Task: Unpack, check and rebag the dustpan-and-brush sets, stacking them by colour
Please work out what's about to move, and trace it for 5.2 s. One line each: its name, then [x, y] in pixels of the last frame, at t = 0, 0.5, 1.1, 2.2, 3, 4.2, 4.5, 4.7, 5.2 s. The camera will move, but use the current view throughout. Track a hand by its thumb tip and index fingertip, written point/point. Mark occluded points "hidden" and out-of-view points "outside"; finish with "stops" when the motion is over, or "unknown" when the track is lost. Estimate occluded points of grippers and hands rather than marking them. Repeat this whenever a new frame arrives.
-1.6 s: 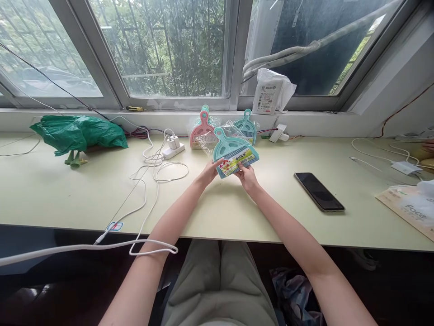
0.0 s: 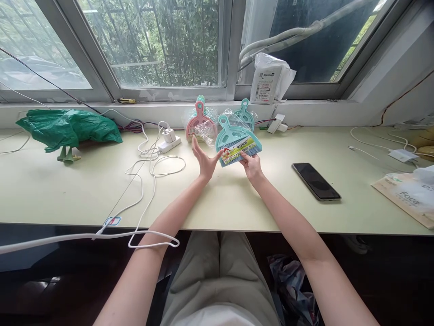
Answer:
clear plastic bag: [217, 133] [226, 132] [225, 131] [222, 131] [219, 130] [225, 137] [222, 136] [221, 136] [232, 134]
left hand: [225, 151]/[199, 136] [224, 153]/[225, 154] [221, 156]/[229, 151] [225, 151]/[223, 144] [220, 147]/[226, 149] [226, 157]/[224, 150] [225, 155]/[224, 148] [223, 155]/[223, 147] [232, 159]/[238, 156]

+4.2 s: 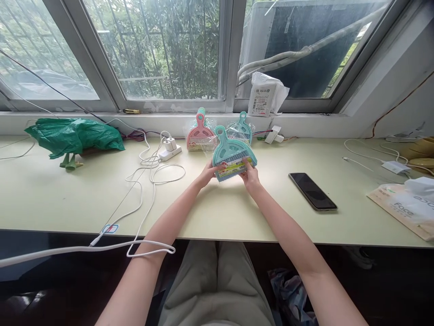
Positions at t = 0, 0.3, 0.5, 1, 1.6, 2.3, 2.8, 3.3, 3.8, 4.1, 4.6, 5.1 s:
teal dustpan-and-brush set: [233, 156] [230, 154] [229, 154] [234, 150] [233, 149] [232, 150] [229, 151] [218, 157] [221, 163] [220, 164] [225, 158] [228, 159]
clear plastic bag: [224, 147] [221, 146] [220, 146] [231, 144] [230, 146] [232, 151] [229, 152] [219, 159] [221, 163] [220, 164] [225, 159] [228, 159]
left hand: [225, 166]/[224, 159] [224, 164]/[223, 157] [222, 163]/[222, 156] [230, 168]/[237, 165] [224, 165]/[225, 154] [219, 165]/[221, 157] [217, 165]/[220, 156] [207, 163]/[211, 158] [211, 161]/[217, 162] [211, 168]/[215, 164] [216, 173]/[220, 164] [221, 172]/[221, 161]
right hand: [242, 158]/[244, 159] [240, 157]/[241, 158] [235, 162]/[238, 158] [240, 160]/[242, 157] [239, 161]/[242, 155] [237, 160]/[240, 155] [238, 160]/[238, 159] [242, 167]/[242, 156] [236, 168]/[230, 168] [234, 168]/[231, 168] [239, 163]/[240, 160] [243, 164]/[244, 161]

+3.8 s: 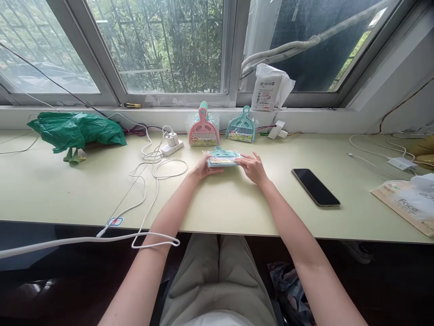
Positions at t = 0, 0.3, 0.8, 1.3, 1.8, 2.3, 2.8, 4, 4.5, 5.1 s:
teal dustpan-and-brush set: [223, 158] [223, 159] [228, 153] [231, 154] [237, 147] [234, 148] [234, 149] [241, 128] [242, 126] [238, 124]
clear plastic bag: [223, 158] [223, 159] [228, 154] [231, 155] [237, 148] [234, 149] [234, 150] [241, 128] [242, 126] [238, 124]
left hand: [213, 156]/[219, 157] [214, 163]/[217, 160] [219, 168]/[222, 159] [223, 167]/[224, 156] [220, 156]/[222, 152] [219, 158]/[219, 158] [220, 156]/[218, 157] [201, 151]/[206, 153] [203, 152]/[208, 155] [204, 153]/[208, 157]
right hand: [239, 163]/[232, 163] [237, 163]/[233, 164] [242, 158]/[243, 155] [245, 160]/[247, 156] [248, 158]/[253, 157] [247, 158]/[253, 157] [243, 159]/[247, 153] [250, 138]/[254, 134] [250, 136]/[257, 131] [246, 134]/[253, 128]

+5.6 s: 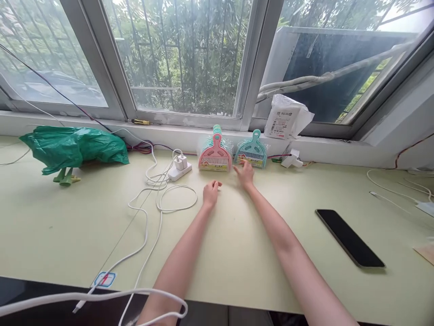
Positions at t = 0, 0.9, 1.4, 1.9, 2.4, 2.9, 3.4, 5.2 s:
pink dustpan: [216, 157] [238, 184] [239, 187] [252, 188] [249, 193] [254, 190] [243, 189] [240, 206]
pink brush with white bristles: [216, 155] [238, 182] [237, 185] [250, 186] [248, 192] [252, 188] [241, 189] [296, 206]
colourful paper label: [214, 168] [238, 198] [243, 199] [263, 199] [261, 198] [265, 197] [266, 197] hidden
clear plastic bag: [216, 156] [238, 186] [239, 194] [252, 191] [237, 179] [184, 170] [189, 191] [189, 191]
left hand: [217, 182]/[222, 186] [231, 182]/[231, 184] [225, 183]/[226, 183] [241, 195]/[245, 194] [221, 182]/[224, 184] [185, 176]/[171, 165] [230, 182]/[232, 178] [227, 191]/[230, 192]
right hand: [236, 165]/[240, 162] [256, 193]/[249, 189] [248, 211]/[245, 215] [264, 196]/[266, 192] [264, 199]/[265, 191] [269, 197]/[270, 190] [266, 197]/[262, 198] [295, 192]/[291, 198]

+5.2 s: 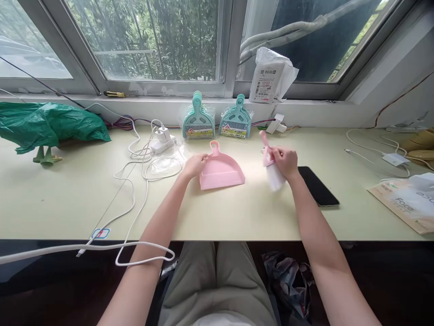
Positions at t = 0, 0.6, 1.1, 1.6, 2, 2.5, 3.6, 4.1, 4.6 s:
pink dustpan: [221, 171] [216, 174] [232, 170] [249, 172] [247, 170] [248, 171] [248, 177] [240, 181] [224, 160]
pink brush with white bristles: [271, 165] [257, 174] [256, 170] [247, 171] [246, 169] [246, 170] [246, 177] [238, 178] [224, 159]
colourful paper label: hidden [277, 158] [277, 158] [277, 158] [277, 158] [277, 158] [277, 158] [277, 158] [268, 157]
left hand: [208, 158]/[211, 159] [209, 160]/[206, 161] [218, 165]/[215, 173] [223, 170]/[230, 164] [231, 176]/[234, 174] [229, 172]/[232, 172] [223, 171]/[231, 172] [239, 172]/[236, 159] [217, 160]/[217, 152]
right hand: [270, 152]/[267, 159] [255, 167]/[259, 167] [253, 162]/[254, 161] [240, 169]/[240, 168] [240, 171]/[238, 170] [239, 171]/[238, 170] [238, 173]/[239, 172] [238, 166]/[238, 164] [274, 163]/[276, 160]

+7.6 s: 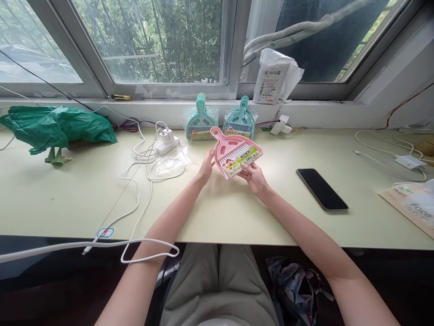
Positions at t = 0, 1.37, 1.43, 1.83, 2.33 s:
pink dustpan: [235, 154] [232, 168] [232, 168] [228, 168] [234, 154]
pink brush with white bristles: [233, 152] [230, 167] [229, 167] [226, 167] [232, 153]
colourful paper label: [241, 161] [241, 168] [241, 168] [237, 169] [242, 162]
clear plastic bag: [171, 158] [194, 155] [195, 155] [207, 144] [207, 128]
right hand: [242, 164]/[242, 160] [243, 171]/[240, 167] [243, 171]/[240, 167] [237, 171]/[235, 167] [242, 164]/[240, 161]

